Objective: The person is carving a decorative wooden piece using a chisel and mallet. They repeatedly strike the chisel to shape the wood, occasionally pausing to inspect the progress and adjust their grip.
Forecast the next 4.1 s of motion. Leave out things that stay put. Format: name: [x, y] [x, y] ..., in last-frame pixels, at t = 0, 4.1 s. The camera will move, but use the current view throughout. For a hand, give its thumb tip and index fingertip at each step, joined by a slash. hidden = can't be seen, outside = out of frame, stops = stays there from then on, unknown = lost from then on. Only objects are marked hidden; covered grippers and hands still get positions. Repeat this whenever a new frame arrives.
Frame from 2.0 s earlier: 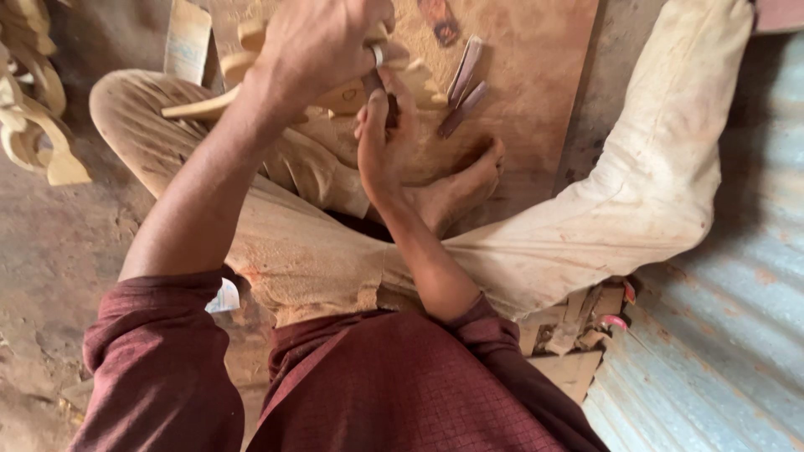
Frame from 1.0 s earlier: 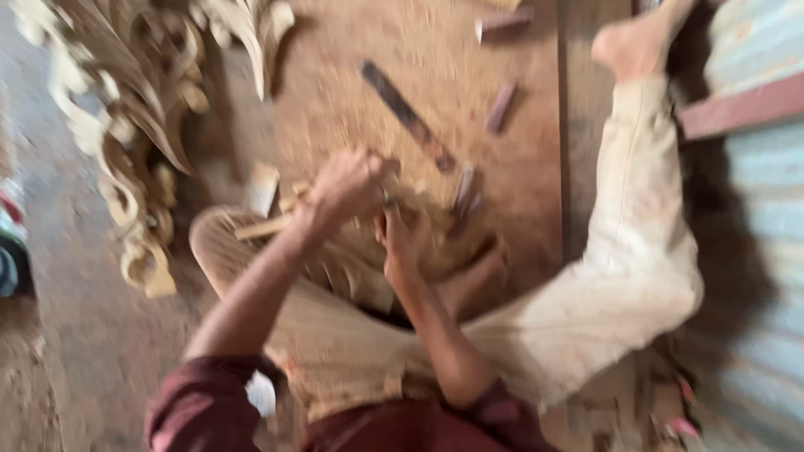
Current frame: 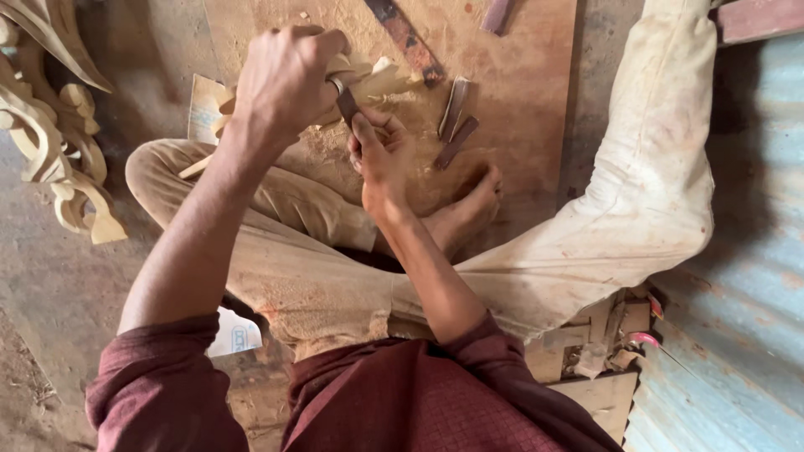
right hand: [357, 112]/[354, 105] [337, 99]/[336, 71]

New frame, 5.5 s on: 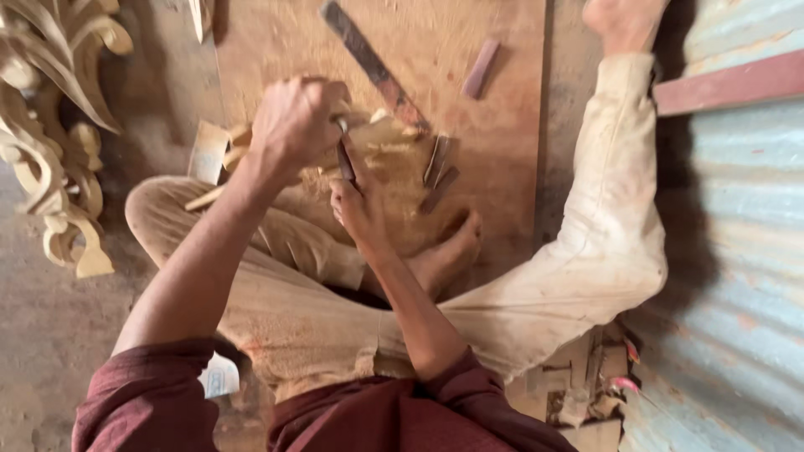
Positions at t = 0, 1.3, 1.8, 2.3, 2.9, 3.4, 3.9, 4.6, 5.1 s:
left hand: [349, 111]/[338, 105] [351, 111]/[332, 109] [345, 109]/[335, 104] [356, 111]/[332, 106] [347, 107]/[335, 108] [354, 114]/[334, 104] [328, 108]/[338, 98] [347, 111]/[341, 95] [326, 116]/[331, 103]
right hand: [329, 140]/[329, 103] [324, 156]/[322, 134] [326, 161]/[333, 120] [325, 166]/[336, 119] [339, 164]/[338, 129] [332, 153]/[334, 119] [337, 163]/[333, 141] [336, 167]/[340, 128] [333, 170]/[332, 141]

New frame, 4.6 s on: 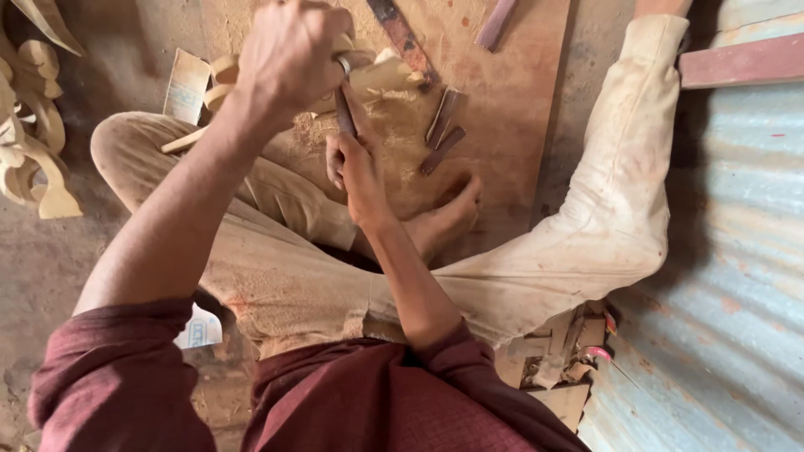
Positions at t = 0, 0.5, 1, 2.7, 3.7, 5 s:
carved wooden leaf ornament: [314, 93] [311, 95] [305, 95] hidden [337, 89] [348, 112]
folded dark sandpaper strip: [344, 113] [343, 110] [334, 102] [348, 104] [380, 112] hidden
left hand: [348, 51]/[343, 30] [324, 55]/[330, 40] [333, 50]/[327, 40] unknown
right hand: [332, 115]/[338, 71] [328, 119]/[329, 85] [313, 114]/[333, 69] [333, 138]/[348, 92] [360, 119]/[375, 78] [373, 153]/[374, 164]

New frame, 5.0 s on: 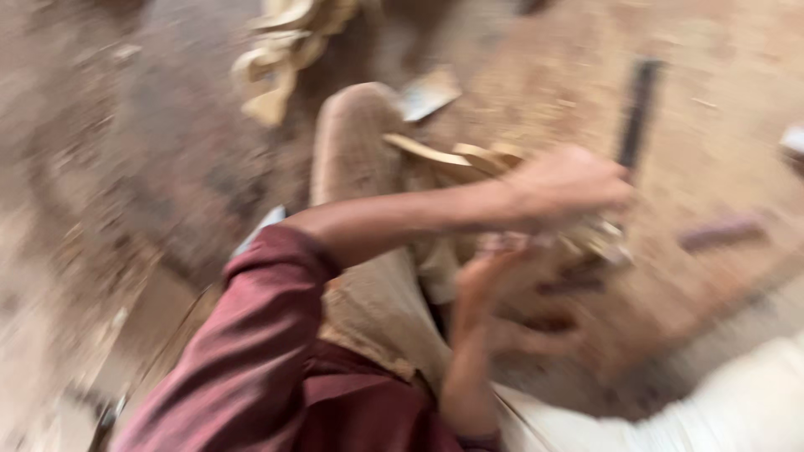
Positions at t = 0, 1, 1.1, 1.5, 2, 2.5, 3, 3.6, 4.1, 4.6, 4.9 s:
carved wooden leaf ornament: [521, 188] [507, 168] [507, 167] [510, 174] [542, 200] outside [546, 282] [429, 190] [422, 181] [430, 188] [467, 184]
folded dark sandpaper strip: hidden [529, 198] [522, 204] [516, 204] [564, 297] [588, 315] [581, 316] [570, 308] [438, 250] [551, 275] [551, 276]
left hand: [605, 208]/[612, 202] [572, 172]/[573, 158] [578, 176]/[573, 161] [572, 178]/[582, 161] [588, 197]/[569, 175] [542, 398]/[546, 315] [520, 279]/[514, 252] [406, 252]/[428, 254] [393, 251]/[411, 255] [416, 237]/[422, 246] [451, 178]/[459, 190]
right hand: [503, 227]/[496, 237] [502, 198]/[531, 182] [501, 198]/[526, 183] [510, 176]/[496, 194] [537, 312]/[589, 293] [566, 330]/[602, 320] [556, 321]/[598, 304] [559, 321]/[581, 302] [453, 243]/[456, 256] [572, 294]/[553, 286] [565, 301]/[551, 287]

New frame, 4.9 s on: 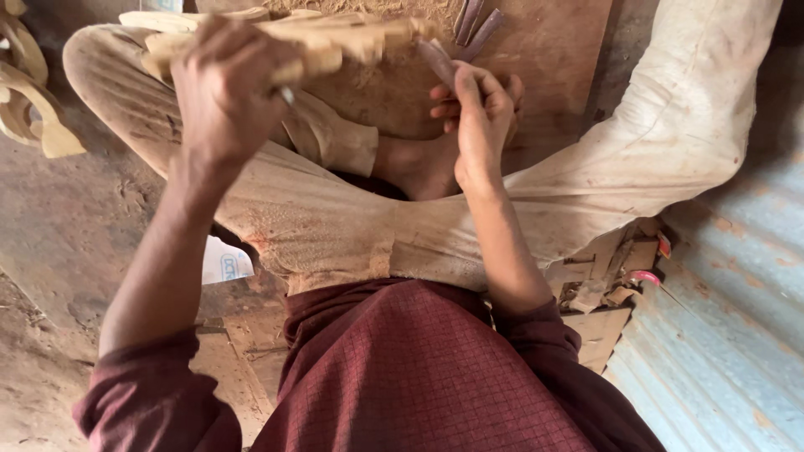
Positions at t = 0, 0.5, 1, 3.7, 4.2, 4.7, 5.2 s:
carved wooden leaf ornament: [291, 45] outside outside hidden hidden [255, 8] [240, 1]
folded dark sandpaper strip: [440, 63] [415, 73] [405, 86] outside [327, 41] [358, 67] [353, 4]
left hand: [275, 52]/[289, 56] [298, 20]/outside outside unknown
right hand: [465, 72]/[450, 72] [441, 80]/[433, 62] [432, 84]/[424, 67] outside [332, 52]/outside [354, 84]/[367, 35] [358, 32]/outside

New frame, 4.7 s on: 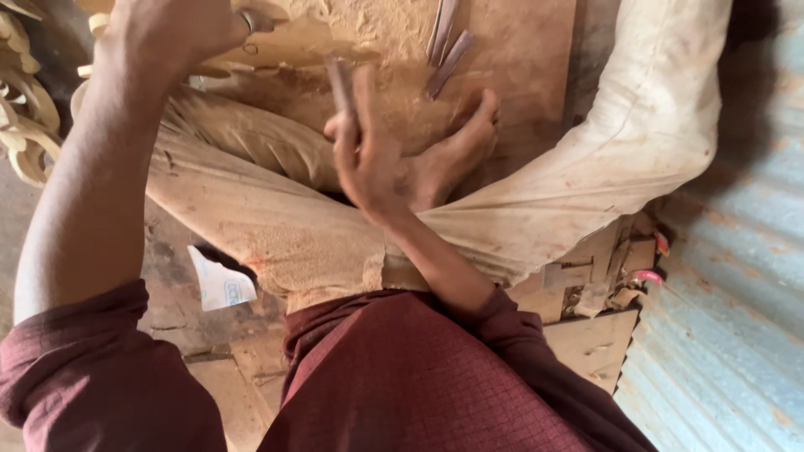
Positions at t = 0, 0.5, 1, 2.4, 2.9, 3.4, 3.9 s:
carved wooden leaf ornament: [245, 48] [231, 43] [194, 41] [204, 27] [198, 35] [195, 32] [188, 24]
folded dark sandpaper strip: [342, 93] [334, 37] [324, 58] [331, 51] [326, 42] [320, 26] [323, 32]
left hand: [235, 9]/[235, 11] [255, 32]/[232, 2] [266, 41]/[265, 33] [292, 34]/[288, 30] [287, 36]/[280, 34] [283, 45]/[271, 35] [286, 8]/[280, 12]
right hand: [339, 109]/[347, 63] [340, 61]/[333, 21] [320, 57]/[328, 9] [321, 52]/[323, 17] [319, 62]/[321, 14] [315, 61]/[314, 22] [317, 66]/[311, 57]

